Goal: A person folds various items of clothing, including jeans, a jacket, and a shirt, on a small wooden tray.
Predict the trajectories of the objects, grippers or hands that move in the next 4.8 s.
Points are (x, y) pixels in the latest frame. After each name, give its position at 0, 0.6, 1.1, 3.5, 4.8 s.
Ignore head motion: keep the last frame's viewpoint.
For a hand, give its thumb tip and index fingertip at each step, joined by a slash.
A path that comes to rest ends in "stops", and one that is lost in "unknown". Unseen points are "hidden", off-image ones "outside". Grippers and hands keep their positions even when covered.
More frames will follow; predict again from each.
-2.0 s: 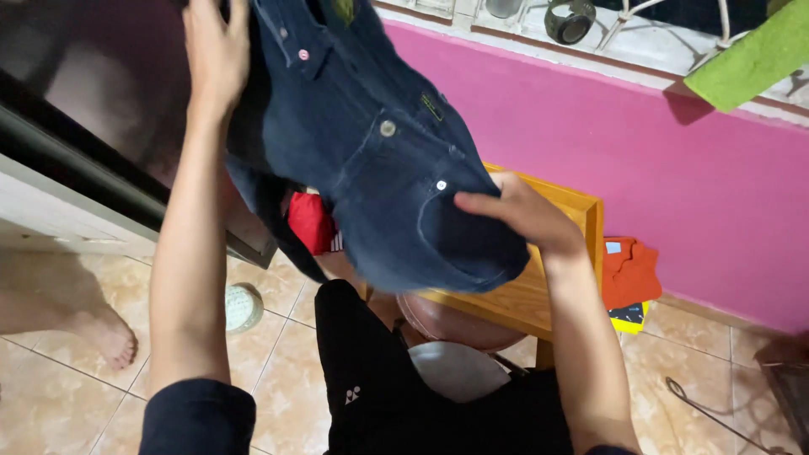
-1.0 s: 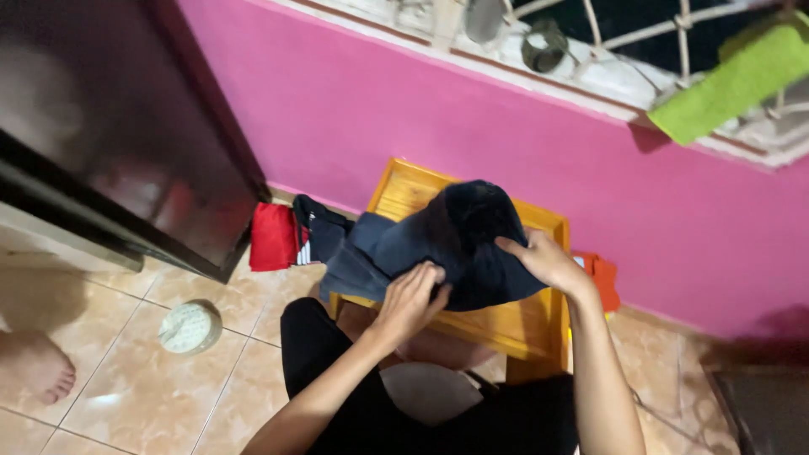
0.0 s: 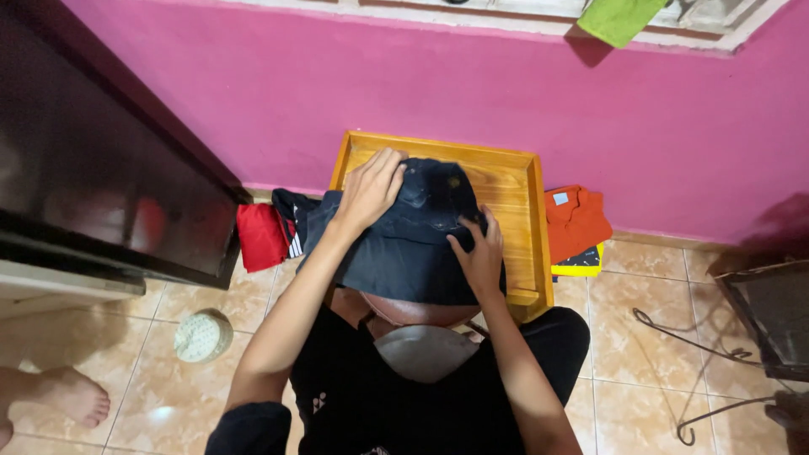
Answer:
dark blue jeans: (411, 238) (407, 243) (400, 250) (197, 176) (228, 173)
left hand: (405, 165)/(407, 162) (431, 293)/(436, 286) (306, 220)/(322, 196) (129, 261)/(126, 242) (244, 242)/(223, 261)
right hand: (451, 233)/(463, 220) (480, 210)/(477, 203) (461, 255)/(484, 257) unknown

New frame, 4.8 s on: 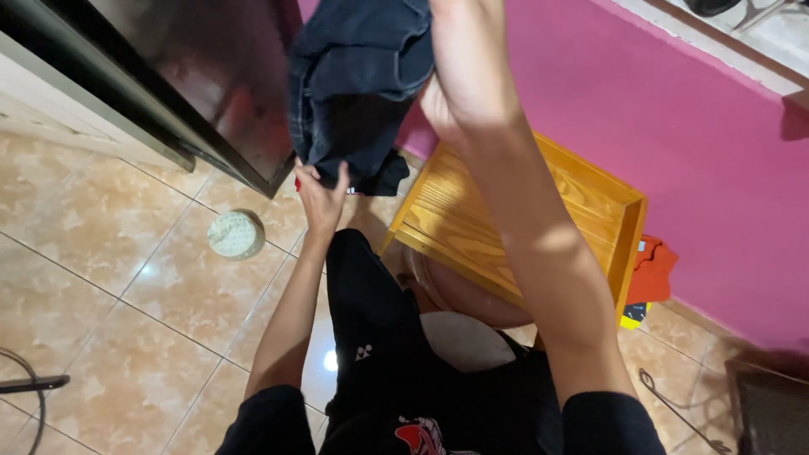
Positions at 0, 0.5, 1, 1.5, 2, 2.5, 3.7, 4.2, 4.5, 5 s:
dark blue jeans: (356, 88) (505, 87) (543, 261) (565, 253) (509, 228) (511, 228) (474, 208) (475, 206) (484, 203) (492, 218)
left hand: (343, 167)/(317, 177) (343, 180)/(346, 137) (449, 246)/(487, 221) (629, 324)/(622, 299) (566, 269)/(553, 251) (560, 334)/(585, 293) (488, 254)/(480, 267) (502, 294)/(509, 265) (512, 227)/(506, 203) (524, 219)/(526, 194)

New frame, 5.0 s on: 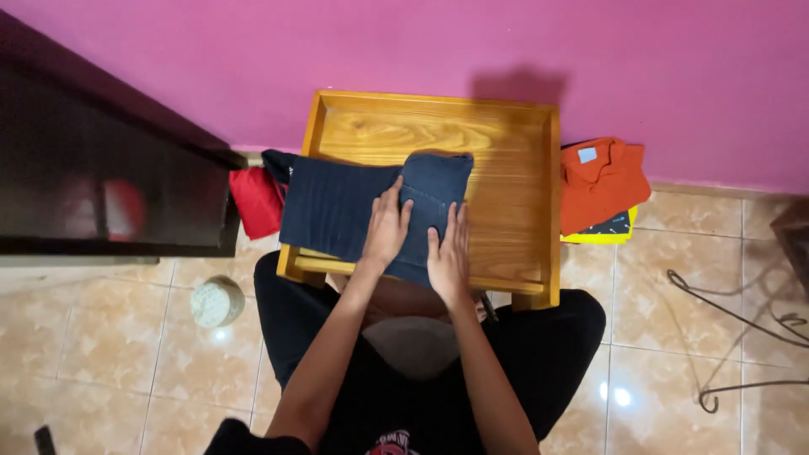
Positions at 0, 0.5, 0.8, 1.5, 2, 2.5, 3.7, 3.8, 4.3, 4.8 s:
dark blue jeans: (377, 212) (375, 201) (384, 204) (390, 188) (375, 189) (403, 199) (431, 201) (435, 199) (469, 205) (408, 178)
left hand: (412, 198)/(403, 171) (406, 198)/(399, 175) (426, 274)/(416, 228) (366, 242)/(338, 226) (295, 228)/(313, 232) (392, 235)/(400, 236) (333, 175)/(306, 151) (338, 174)/(313, 148) (374, 200)/(349, 188) (336, 186)/(338, 191)
right hand: (433, 224)/(455, 197) (433, 222)/(455, 194) (431, 221)/(455, 196) (375, 177)/(394, 153) (342, 201)/(366, 191) (394, 202)/(424, 193) (432, 217)/(464, 199) (433, 217)/(480, 208) (481, 220)/(520, 208) (350, 211)/(351, 199)

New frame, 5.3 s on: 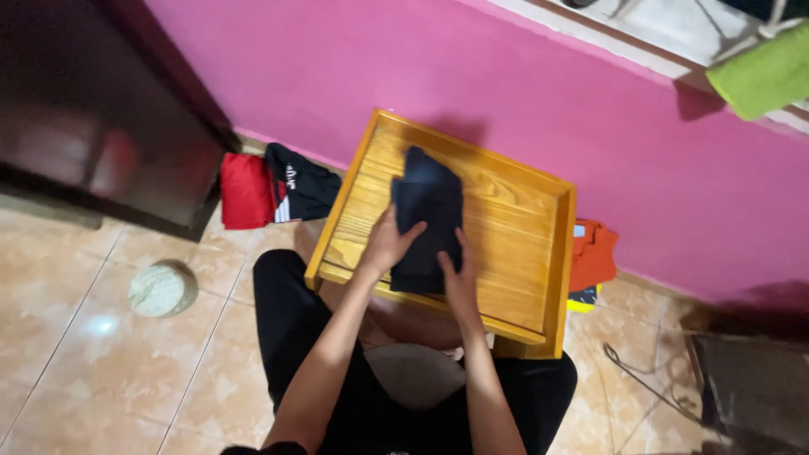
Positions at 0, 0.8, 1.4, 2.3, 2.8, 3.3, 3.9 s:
dark blue jeans: (427, 217) (253, 140) (259, 180) stops
orange polo shirt: (593, 254) (593, 254) (593, 254) (595, 258) (662, 272) (679, 337) (511, 293)
left hand: (429, 218)/(407, 205) (217, 160)/(164, 144) (269, 231)/(264, 220) (505, 258)/(499, 233) (509, 254)/(502, 229) (625, 300)/(626, 244) (402, 220)/(401, 229)
right hand: (442, 249)/(458, 226) (452, 266)/(456, 258) (546, 285)/(539, 285) (537, 276)/(543, 267) (694, 291)/(709, 308) outside (747, 276)/(751, 262)

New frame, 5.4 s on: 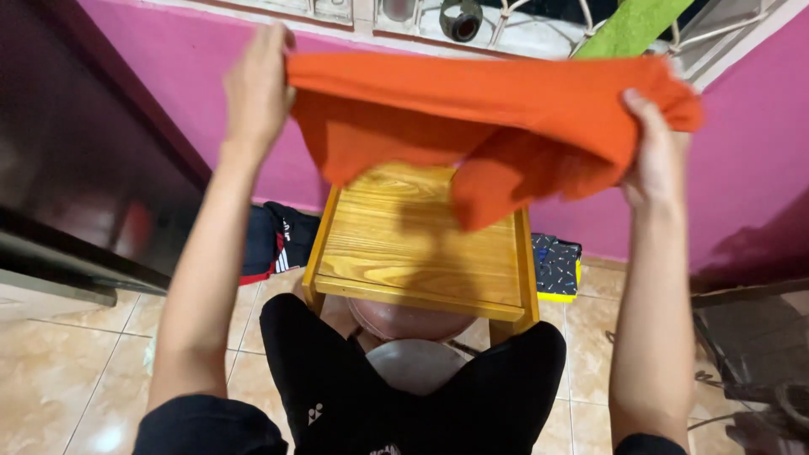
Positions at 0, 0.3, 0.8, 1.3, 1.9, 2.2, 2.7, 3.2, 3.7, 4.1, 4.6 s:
orange polo shirt: (487, 124) (459, 203) (420, 262) (421, 263) (421, 234) (408, 230) (412, 227) (414, 261) (419, 239) (409, 236) (424, 249)
left hand: (277, 86)/(289, 60) (260, 247)/(292, 207) (284, 330)/(287, 313) (263, 309)/(279, 302) (309, 245)/(308, 258) (281, 234)/(273, 234) (268, 247)/(269, 243) (246, 296)/(250, 295) (314, 250)/(317, 270) (280, 247)/(271, 254) (309, 250)/(313, 252)
right hand: (626, 100)/(634, 90) (591, 280)/(585, 264) (510, 367)/(506, 366) (548, 342)/(551, 329) (534, 269)/(555, 274) (533, 271)/(549, 263) (570, 286)/(569, 286) (557, 343)/(562, 318) (521, 278)/(540, 269) (535, 274)/(544, 271) (551, 279)/(549, 290)

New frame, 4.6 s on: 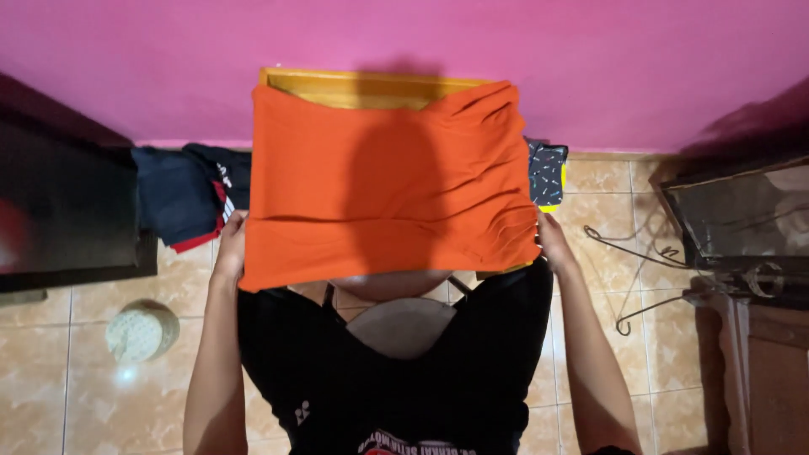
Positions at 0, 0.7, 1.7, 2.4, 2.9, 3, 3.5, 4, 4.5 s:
left hand: (249, 214)/(255, 215) (233, 236)/(237, 223) (472, 226)/(470, 220) (456, 185)/(457, 174) (423, 225)/(431, 210) (424, 224)/(429, 210) (246, 154)/(252, 137) (260, 107)/(260, 98) (210, 138)/(209, 129)
right hand: (537, 206)/(534, 216) (523, 224)/(520, 208) (511, 233)/(524, 213) (507, 179)/(507, 165) (518, 221)/(525, 209) (520, 215)/(525, 210) (535, 172)/(538, 174) (502, 78)/(508, 74) (538, 105)/(553, 102)

